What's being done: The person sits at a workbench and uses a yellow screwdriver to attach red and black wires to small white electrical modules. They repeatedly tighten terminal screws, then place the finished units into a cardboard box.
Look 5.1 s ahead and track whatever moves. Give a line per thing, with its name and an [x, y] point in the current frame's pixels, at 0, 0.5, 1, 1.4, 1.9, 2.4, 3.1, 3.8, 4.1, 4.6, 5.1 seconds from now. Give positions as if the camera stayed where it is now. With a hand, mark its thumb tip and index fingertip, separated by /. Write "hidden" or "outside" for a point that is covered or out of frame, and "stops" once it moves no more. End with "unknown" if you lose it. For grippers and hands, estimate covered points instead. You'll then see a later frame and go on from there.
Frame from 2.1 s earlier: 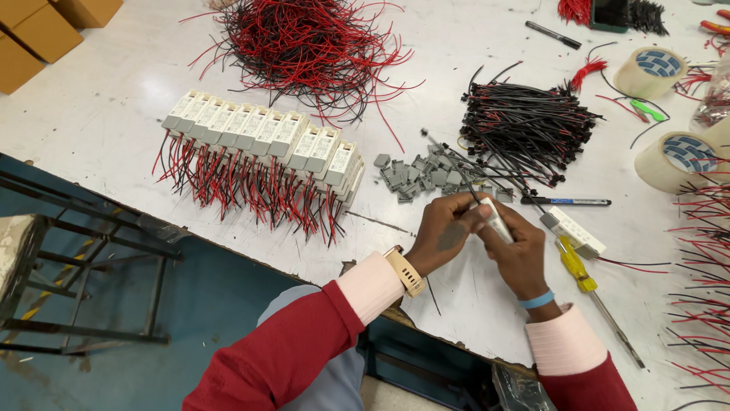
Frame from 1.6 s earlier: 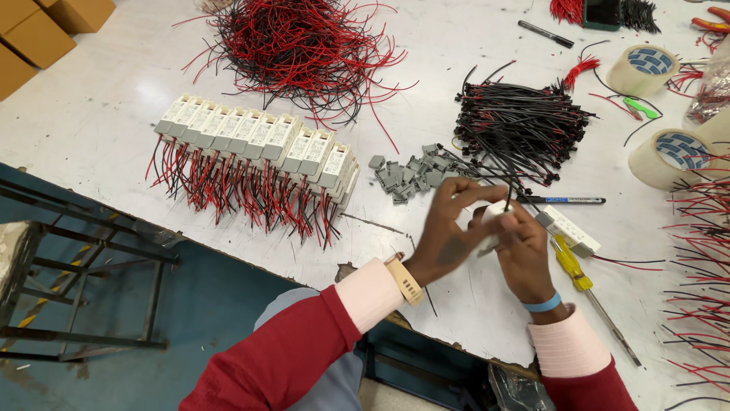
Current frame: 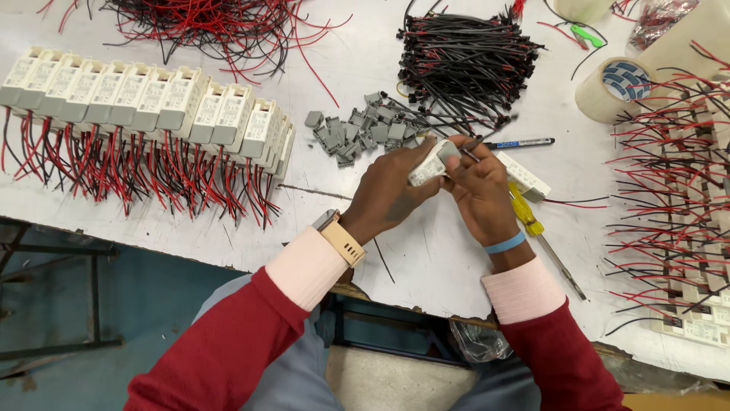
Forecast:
white module with grey ends and wires: [433, 164] [428, 174] [433, 175] [427, 173] [433, 167] [423, 155] [418, 157] [476, 189] [513, 245] outside outside
white module with grey ends and wires: [521, 177] [521, 177] [521, 177] [521, 177] [521, 177] [521, 177] [516, 184] [510, 203] [556, 275] outside outside
left hand: [441, 186]/[430, 133] [466, 197]/[419, 127] [454, 172]/[426, 161] [459, 181]/[426, 157] [455, 173]/[431, 154] [440, 162]/[433, 157] [417, 144]/[433, 154] [467, 191]/[466, 160] [506, 250]/[503, 225] [484, 276]/[487, 257] [473, 256]/[470, 243]
right hand: [450, 159]/[447, 137] [441, 171]/[426, 148] [433, 181]/[421, 159] [440, 177]/[426, 154] [441, 171]/[429, 152] [476, 150]/[456, 133] [517, 197]/[532, 175] [485, 200]/[512, 161] [487, 272]/[542, 220] outside outside

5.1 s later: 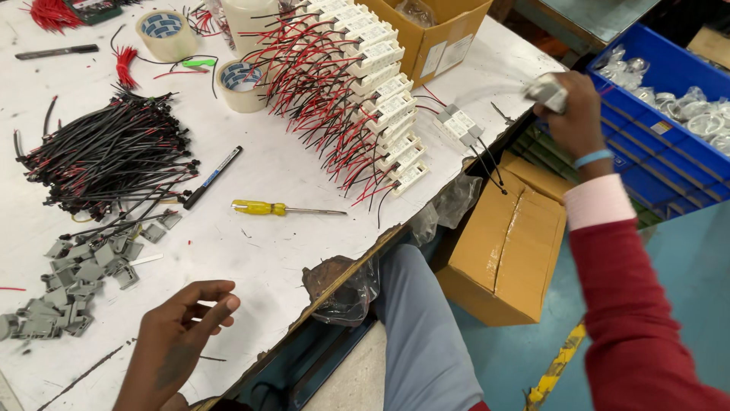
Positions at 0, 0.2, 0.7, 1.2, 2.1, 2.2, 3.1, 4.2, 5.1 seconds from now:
white module with grey ends and wires: [545, 94] [521, 92] [490, 81] [504, 99] [482, 100] [481, 87] [482, 93] [483, 117] [469, 108]
white module with grey ends and wires: [550, 88] [454, 108] [454, 108] [454, 108] [454, 108] [454, 108] [454, 108] [454, 108] [455, 114]
left hand: [235, 300]/[232, 292] [243, 300]/[238, 292] [247, 296]/[239, 291] [256, 301]/[244, 297] [257, 305]/[246, 297] [257, 304]/[247, 298] [259, 307]/[249, 300] [258, 308]/[249, 301] [260, 312]/[250, 308]
right hand: [534, 104]/[539, 84] [532, 85]/[515, 84] [505, 80]/[494, 72] [510, 95]/[514, 100] [489, 100]/[472, 95] [484, 101]/[470, 96] [462, 106]/[486, 84] [467, 104]/[454, 90] [444, 137]/[473, 89]

